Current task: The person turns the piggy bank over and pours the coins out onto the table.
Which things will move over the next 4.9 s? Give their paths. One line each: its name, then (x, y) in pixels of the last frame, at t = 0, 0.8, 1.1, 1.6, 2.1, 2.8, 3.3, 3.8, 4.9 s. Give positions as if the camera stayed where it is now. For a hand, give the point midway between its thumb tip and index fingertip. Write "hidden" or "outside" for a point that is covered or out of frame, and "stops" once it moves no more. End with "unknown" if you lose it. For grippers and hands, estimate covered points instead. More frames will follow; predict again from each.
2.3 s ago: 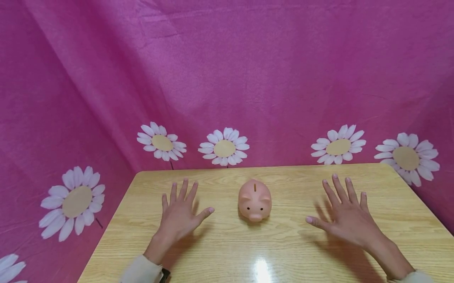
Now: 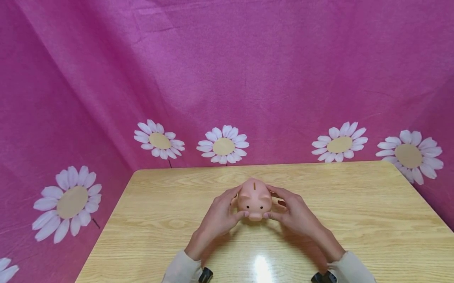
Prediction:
pink piggy bank: (255, 199) (257, 186) (257, 187) (257, 187) (257, 187) (255, 189) stops
round black piggy bank plug: hidden hidden hidden hidden hidden (255, 205) (256, 203) (263, 200) (257, 192)
left hand: (248, 195) (249, 181) (249, 180) (252, 183) (251, 183) (246, 178) (247, 177) (251, 181) (246, 178)
right hand: (266, 197) (270, 182) (269, 182) (271, 179) (271, 179) (266, 183) (268, 181) (272, 178) (264, 190)

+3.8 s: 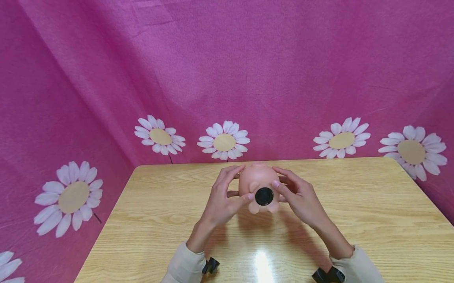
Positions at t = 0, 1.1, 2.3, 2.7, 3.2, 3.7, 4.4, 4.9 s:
pink piggy bank: (259, 187) (256, 187) (256, 184) (256, 184) (254, 186) (253, 189) (254, 194) (255, 197)
round black piggy bank plug: (264, 197) (258, 188) (263, 184) (262, 185) (261, 186) (262, 189) (267, 194) (268, 197)
left hand: (251, 178) (247, 174) (253, 181) (253, 182) (253, 183) (253, 185) (259, 190) (260, 192)
right hand: (273, 174) (264, 186) (268, 183) (267, 184) (269, 184) (275, 181) (270, 194) (269, 195)

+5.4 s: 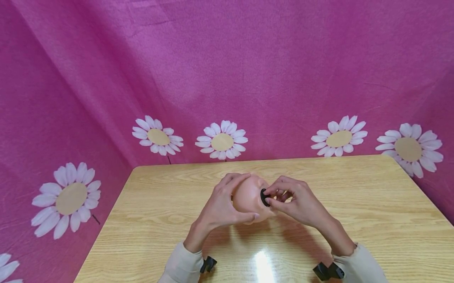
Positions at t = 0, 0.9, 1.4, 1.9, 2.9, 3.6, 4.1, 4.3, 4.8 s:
round black piggy bank plug: (266, 197) (266, 198) (266, 198) (267, 199) (268, 196) (288, 196) (317, 199) (325, 205) (344, 216)
right hand: (267, 195) (268, 196) (267, 197) (268, 199) (270, 195) (290, 193) (316, 197) (324, 202) (341, 213)

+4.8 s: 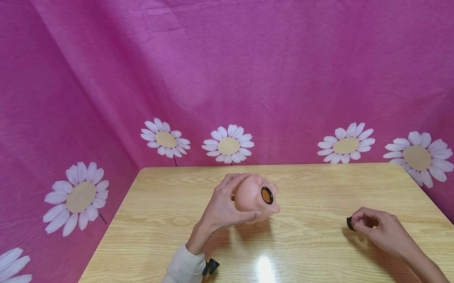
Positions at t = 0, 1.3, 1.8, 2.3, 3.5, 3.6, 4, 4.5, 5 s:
pink piggy bank: (255, 197) (257, 197) (259, 195) (261, 194) (265, 183) (265, 183) (262, 184) stops
round black piggy bank plug: (351, 223) (353, 236) stops
left hand: (258, 191) (258, 189) (258, 188) (258, 187) (253, 180) (251, 178) (252, 177) (252, 178) (254, 180)
right hand: (348, 220) (308, 197) (286, 190) (275, 187) (274, 185) (274, 186) (271, 189) (270, 190) (278, 178)

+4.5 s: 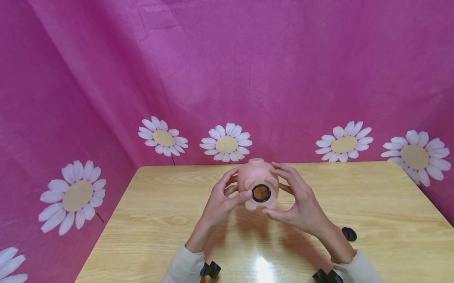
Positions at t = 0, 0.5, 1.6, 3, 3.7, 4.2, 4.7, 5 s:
right hand: (268, 188) (276, 177) (273, 178) (272, 181) (272, 183) (274, 184) (271, 182) (271, 181)

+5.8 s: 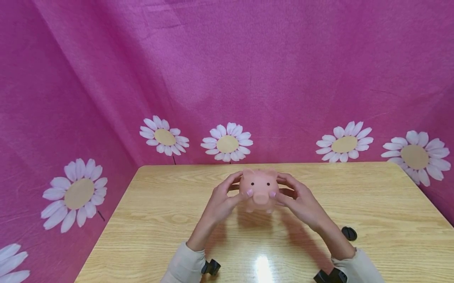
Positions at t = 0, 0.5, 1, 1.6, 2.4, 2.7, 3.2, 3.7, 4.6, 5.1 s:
pink piggy bank: (259, 190) (262, 181) (262, 183) (260, 187) (260, 195) (261, 179) (260, 185) (259, 185) (259, 188) (258, 191)

